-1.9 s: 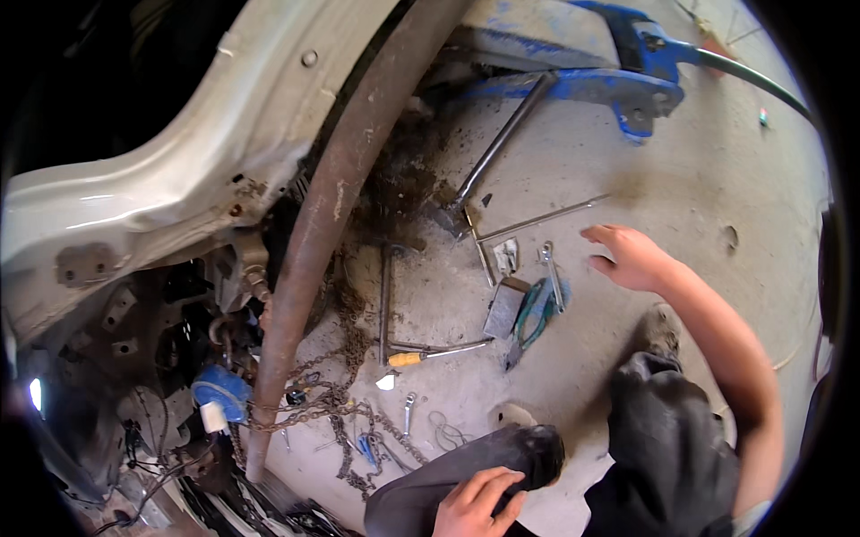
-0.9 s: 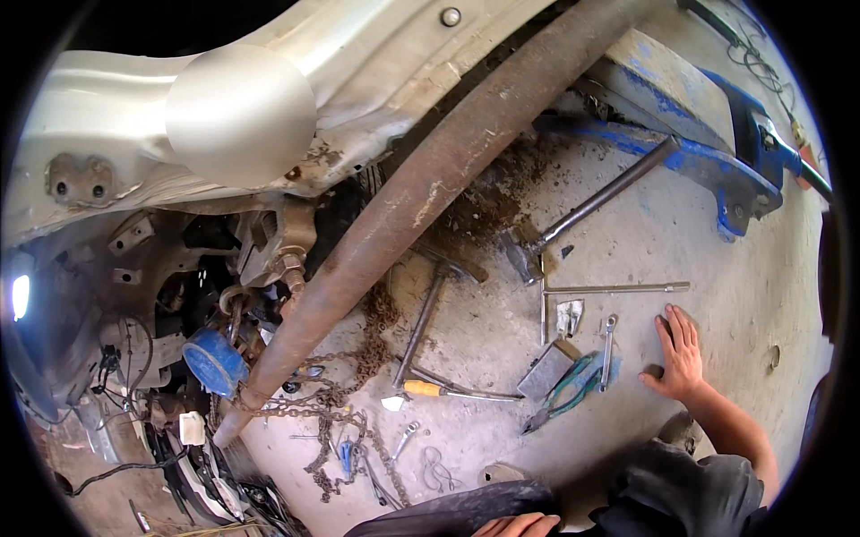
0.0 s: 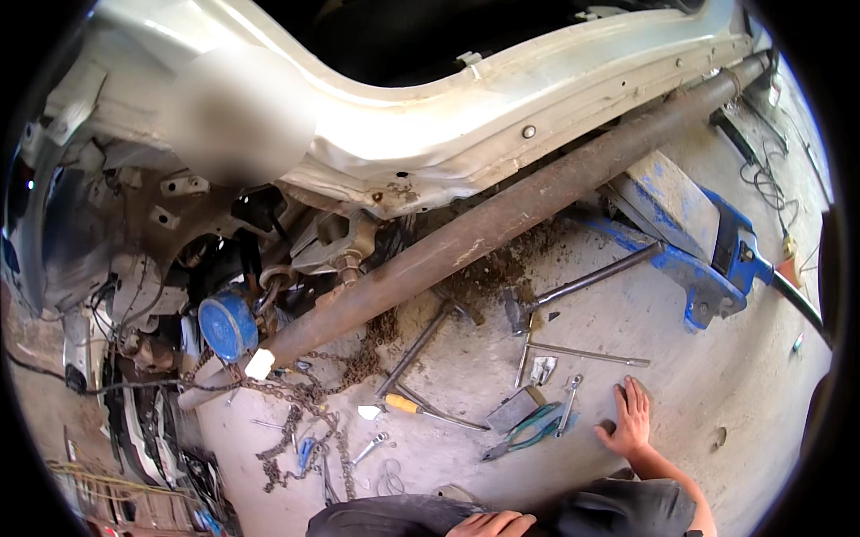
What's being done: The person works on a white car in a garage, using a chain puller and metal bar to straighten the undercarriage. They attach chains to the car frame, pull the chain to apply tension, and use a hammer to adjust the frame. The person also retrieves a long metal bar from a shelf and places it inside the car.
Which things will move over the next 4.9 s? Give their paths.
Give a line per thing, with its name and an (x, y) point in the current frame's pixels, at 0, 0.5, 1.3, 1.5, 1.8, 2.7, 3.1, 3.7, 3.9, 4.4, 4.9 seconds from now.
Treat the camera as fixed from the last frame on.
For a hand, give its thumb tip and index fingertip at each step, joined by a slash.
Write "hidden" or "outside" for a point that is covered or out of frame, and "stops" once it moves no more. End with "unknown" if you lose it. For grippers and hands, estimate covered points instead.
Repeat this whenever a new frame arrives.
left hand: outside/(535, 522) outside/(536, 526) outside/(535, 529) outside/(535, 529) outside/(535, 527) outside unknown

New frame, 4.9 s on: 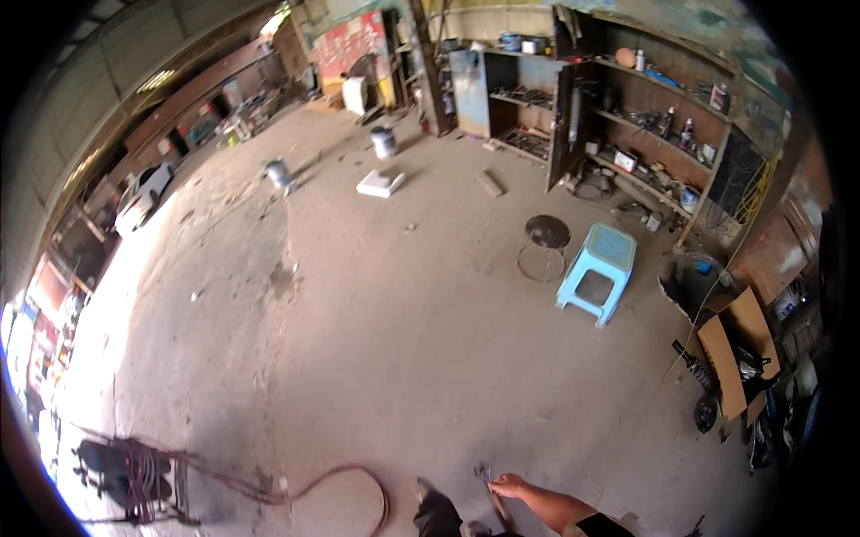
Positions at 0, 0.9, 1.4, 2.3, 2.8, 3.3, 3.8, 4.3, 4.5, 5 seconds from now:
steel chisel bar: hidden hidden hidden hidden hidden hidden (491, 165) (478, 164) (478, 188) (516, 263)
left hand: outside (484, 118)/(491, 123) (440, 86)/(446, 88) (487, 123)/(486, 124) (503, 152)/(503, 151) (504, 140)/(501, 137) (487, 138)/(490, 137) (476, 161)/(484, 168) (479, 191)/(482, 193) (509, 265)/(513, 258)
right hand: (488, 485)/(495, 488) (510, 306)/(518, 316) (456, 182)/(458, 190) (468, 154)/(470, 160) (504, 177)/(508, 181) (484, 171)/(485, 177) (471, 160)/(475, 171) (469, 174)/(471, 170) (467, 195)/(469, 190) (505, 275)/(509, 280)

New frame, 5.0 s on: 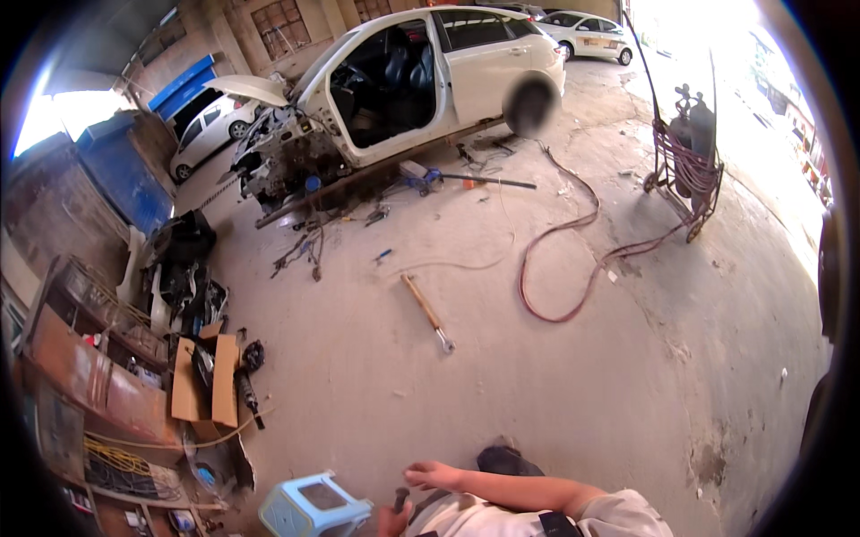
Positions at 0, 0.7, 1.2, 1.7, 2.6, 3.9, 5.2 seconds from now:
short sledgehammer with metal handle: hidden (395, 190) (395, 190) (395, 190) (397, 190) (396, 131) hidden
steel chisel bar: (399, 507) (352, 337) (368, 244) (373, 218) (378, 191) (378, 148) (400, 128)
left hand: (408, 505)/(402, 515) (361, 325)/(361, 335) (374, 234)/(375, 240) (364, 231)/(367, 233) (383, 177)/(383, 178) (378, 142)/(375, 144) (390, 127)/(389, 129)
right hand: (410, 470)/(407, 473) (521, 291)/(524, 298) (478, 188)/(481, 192) (439, 182)/(442, 184) (410, 188)/(411, 190) (398, 131)/(399, 135) (406, 135)/(405, 139)

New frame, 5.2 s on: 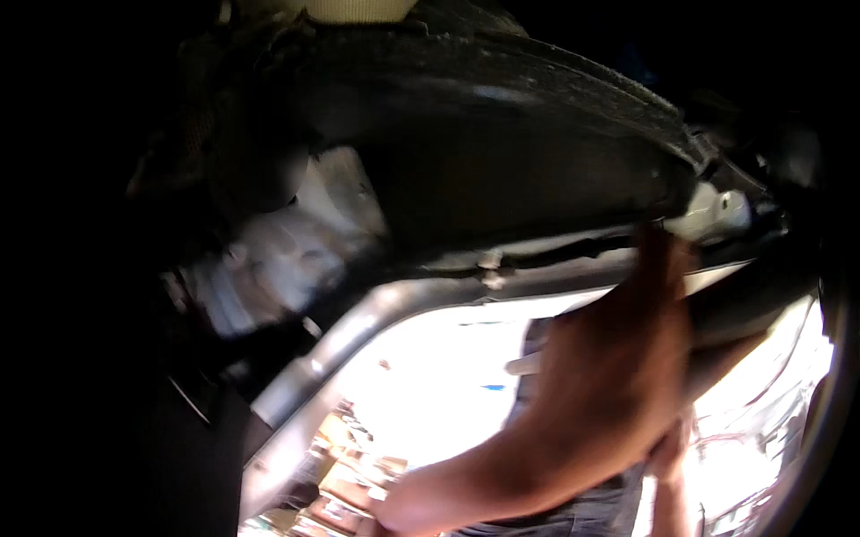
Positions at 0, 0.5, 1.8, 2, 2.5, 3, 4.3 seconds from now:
short sledgehammer with metal handle: hidden (640, 382) (415, 276) (525, 243) (547, 239) (462, 253) (388, 261)
steel chisel bar: (719, 309) (478, 384) (531, 321) stops
left hand: (679, 309)/(653, 238) (486, 366)/(473, 370) (441, 398)/(457, 388) (483, 401)/(471, 379) (488, 424)/(486, 395) (476, 410)/(480, 404) (401, 328)/(419, 347)
right hand: (675, 394)/(654, 404) (640, 390)/(623, 406) (426, 350)/(425, 362) (462, 374)/(456, 371) (495, 382)/(492, 371) (439, 380)/(460, 377) (392, 343)/(403, 324)

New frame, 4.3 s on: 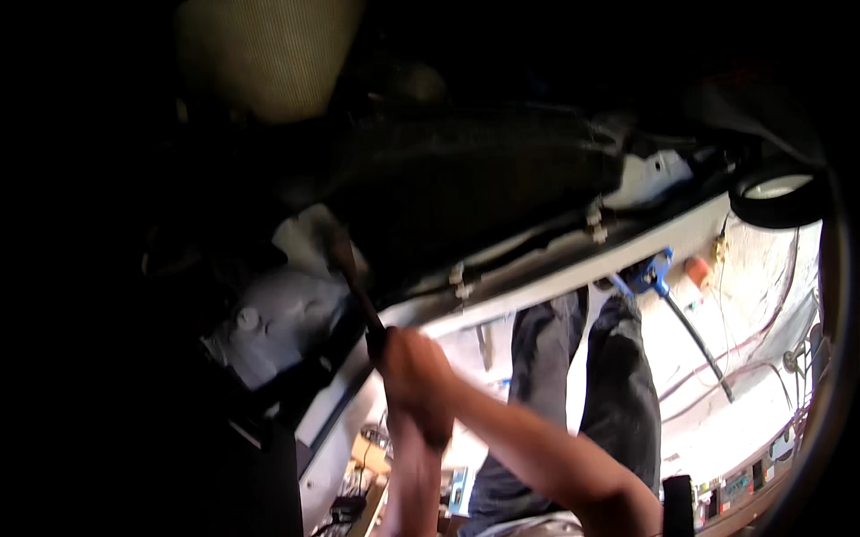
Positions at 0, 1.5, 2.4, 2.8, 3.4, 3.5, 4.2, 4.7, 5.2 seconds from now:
short sledgehammer with metal handle: (368, 311) (408, 265) (376, 298) (434, 198) (563, 247) (371, 332) (387, 312) (376, 299) (369, 316)
left hand: (388, 368)/(404, 381) (443, 400)/(477, 397) (403, 359)/(417, 370) (405, 387)/(434, 397) (435, 404)/(461, 412) (395, 400)/(416, 426) (418, 381)/(454, 403) (402, 370)/(427, 381) (409, 379)/(429, 397)
right hand: (384, 380)/(391, 362) (418, 361)/(436, 365) (381, 327)/(389, 343) (390, 343)/(412, 340) (428, 364)/(435, 353) (380, 364)/(388, 368) (386, 324)/(408, 354) (382, 332)/(391, 345) (382, 345)/(393, 340)

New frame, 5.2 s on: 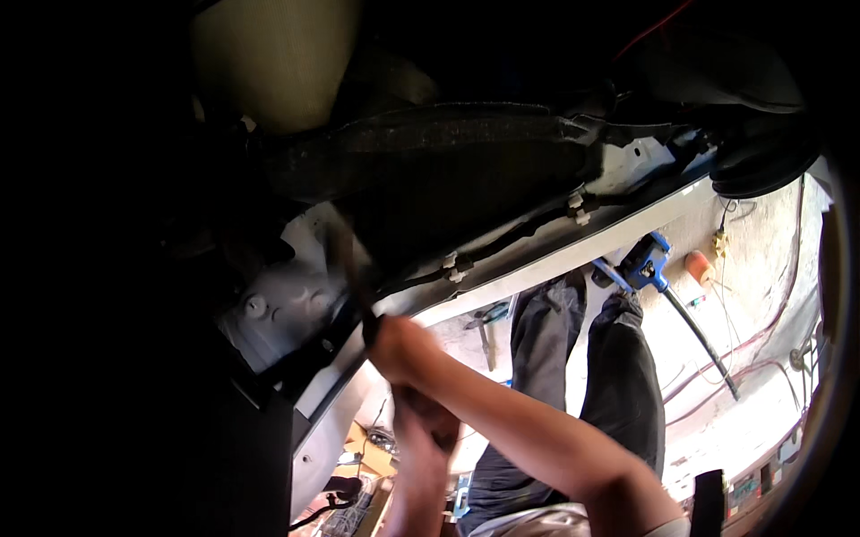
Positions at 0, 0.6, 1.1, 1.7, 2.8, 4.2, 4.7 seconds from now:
short sledgehammer with metal handle: (365, 306) (583, 322) (584, 380) (580, 377) (541, 333) (519, 354) (519, 354)
left hand: (405, 367)/(424, 384) (538, 451)/(542, 445) (537, 412)/(523, 393) (531, 415)/(522, 398) (580, 463)/(565, 459) (593, 453)/(581, 452) (595, 452)/(584, 451)
right hand: (378, 333)/(389, 329) (544, 385)/(546, 376) (610, 334)/(605, 349) (594, 323)/(594, 334) (551, 334)/(556, 342) (482, 314)/(471, 306) (386, 311)/(379, 294)

